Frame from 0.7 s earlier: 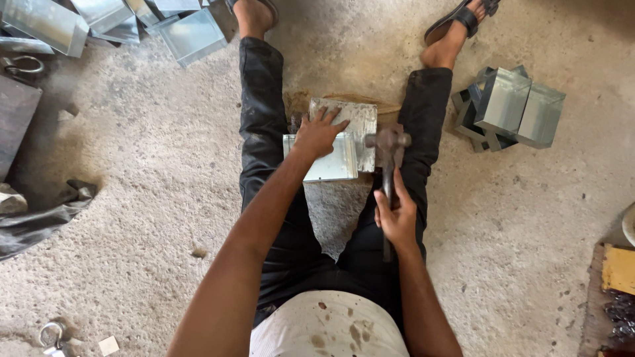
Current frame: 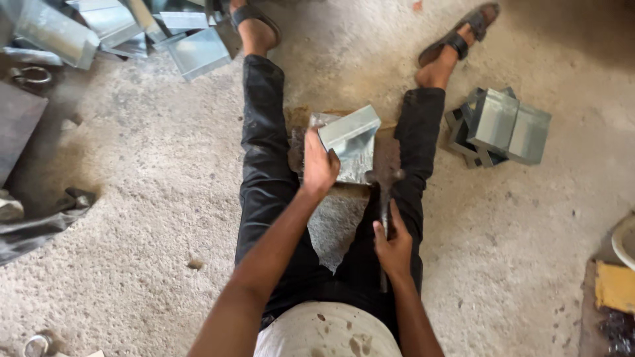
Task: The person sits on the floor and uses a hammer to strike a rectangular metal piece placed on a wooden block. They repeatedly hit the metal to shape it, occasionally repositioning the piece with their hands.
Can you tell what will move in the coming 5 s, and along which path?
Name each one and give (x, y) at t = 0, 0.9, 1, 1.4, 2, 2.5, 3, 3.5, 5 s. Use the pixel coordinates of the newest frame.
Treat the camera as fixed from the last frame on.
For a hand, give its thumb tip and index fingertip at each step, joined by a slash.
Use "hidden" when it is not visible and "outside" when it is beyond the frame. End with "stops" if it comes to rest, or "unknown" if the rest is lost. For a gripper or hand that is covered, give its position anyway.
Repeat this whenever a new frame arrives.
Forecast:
ball-peen hammer: (385, 203) (368, 160) (353, 153) (414, 164) (388, 154) (419, 168) (385, 147) (375, 160) (408, 163)
rectangular sheet-metal box: (349, 141) (359, 152) (359, 149) (323, 165) (324, 162) (360, 152) (366, 151) (362, 150) (328, 163)
left hand: (329, 151)/(328, 125) (338, 161)/(335, 144) (337, 161)/(335, 143) (343, 146)/(343, 142) (338, 148)/(338, 146) (335, 162)/(333, 142) (341, 162)/(338, 144) (338, 161)/(337, 143) (306, 166)/(309, 153)
right hand: (375, 222)/(392, 199) (364, 194)/(370, 174) (363, 191)/(368, 169) (404, 199)/(419, 180) (383, 180)/(390, 163) (405, 214)/(421, 197) (373, 186)/(384, 172) (377, 190)/(383, 174) (397, 198)/(405, 183)

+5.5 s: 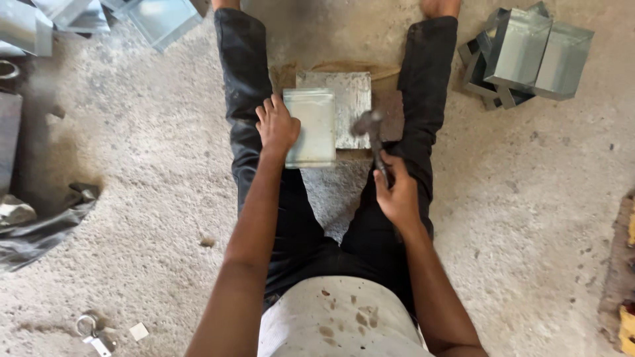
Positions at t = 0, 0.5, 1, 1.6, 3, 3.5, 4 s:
rectangular sheet-metal box: (310, 127) (312, 125) (329, 128) (322, 127) (368, 84) (369, 83) (367, 77)
left hand: (289, 119)/(276, 94) (295, 126)/(280, 94) (307, 133)/(302, 91) (293, 119)/(288, 91) (380, 93)/(388, 73) stops
right hand: (378, 171)/(385, 154) (372, 169)/(378, 154) (376, 163)/(383, 150) (374, 172)/(382, 161) (375, 150)/(381, 136) (372, 150)/(377, 138) (365, 157)/(370, 143)

